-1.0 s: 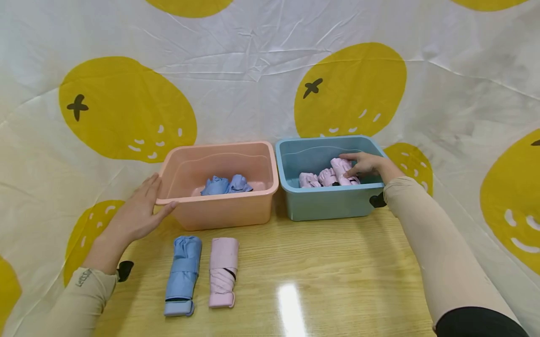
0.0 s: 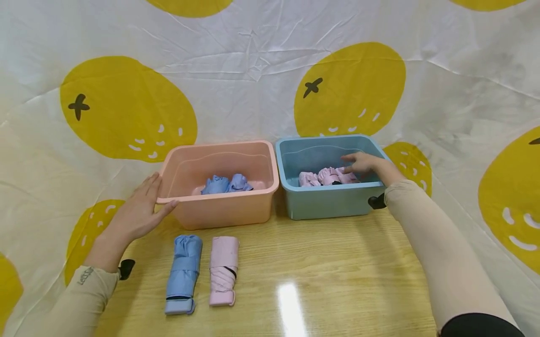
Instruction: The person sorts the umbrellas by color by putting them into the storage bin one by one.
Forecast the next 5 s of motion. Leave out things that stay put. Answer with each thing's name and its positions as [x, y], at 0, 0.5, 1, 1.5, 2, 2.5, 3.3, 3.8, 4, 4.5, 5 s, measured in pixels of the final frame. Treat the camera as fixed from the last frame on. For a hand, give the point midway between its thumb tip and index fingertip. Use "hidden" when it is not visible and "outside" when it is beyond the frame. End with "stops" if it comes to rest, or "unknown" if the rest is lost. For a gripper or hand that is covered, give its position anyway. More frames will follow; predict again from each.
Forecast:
pink folded umbrella: [224, 271] [224, 271] [224, 271] [224, 271] [224, 271] [222, 271] [224, 272] [225, 276] [225, 276] [233, 260] [257, 226]
right hand: [343, 166] [335, 153] [322, 165] [285, 208] [237, 248] [213, 257] [210, 260] [211, 263] [213, 263] [224, 246] [253, 211]

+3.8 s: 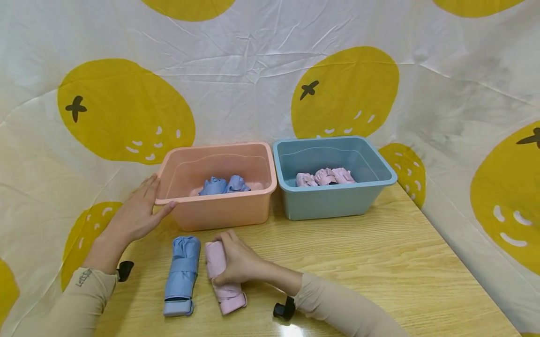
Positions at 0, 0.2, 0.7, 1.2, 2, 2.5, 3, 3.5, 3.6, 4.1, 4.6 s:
pink folded umbrella: [224, 276] [224, 276] [232, 260] [256, 225] [318, 152] [304, 155] [293, 166] [290, 175] stops
right hand: [210, 264] [211, 264] [223, 246] [252, 211] [322, 139] [305, 141] [287, 159] [285, 170] [285, 171] [284, 175] [286, 175]

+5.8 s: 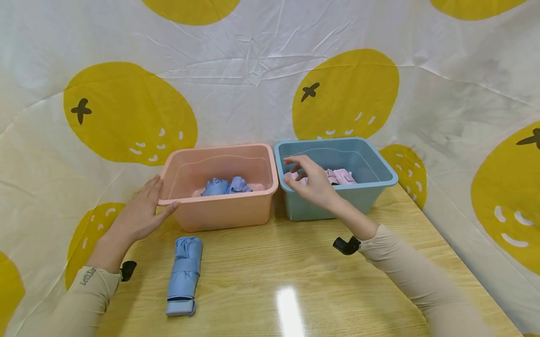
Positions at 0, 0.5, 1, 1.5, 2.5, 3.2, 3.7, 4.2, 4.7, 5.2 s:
blue folded umbrella: [185, 275] [185, 275] [185, 275] [184, 274] [183, 276] [191, 276] [207, 260] [223, 205] [215, 157] [198, 169]
right hand: [282, 171] [242, 219] [201, 254] [177, 263] [172, 261] [185, 263] [203, 246] [225, 192] [222, 142] [201, 153]

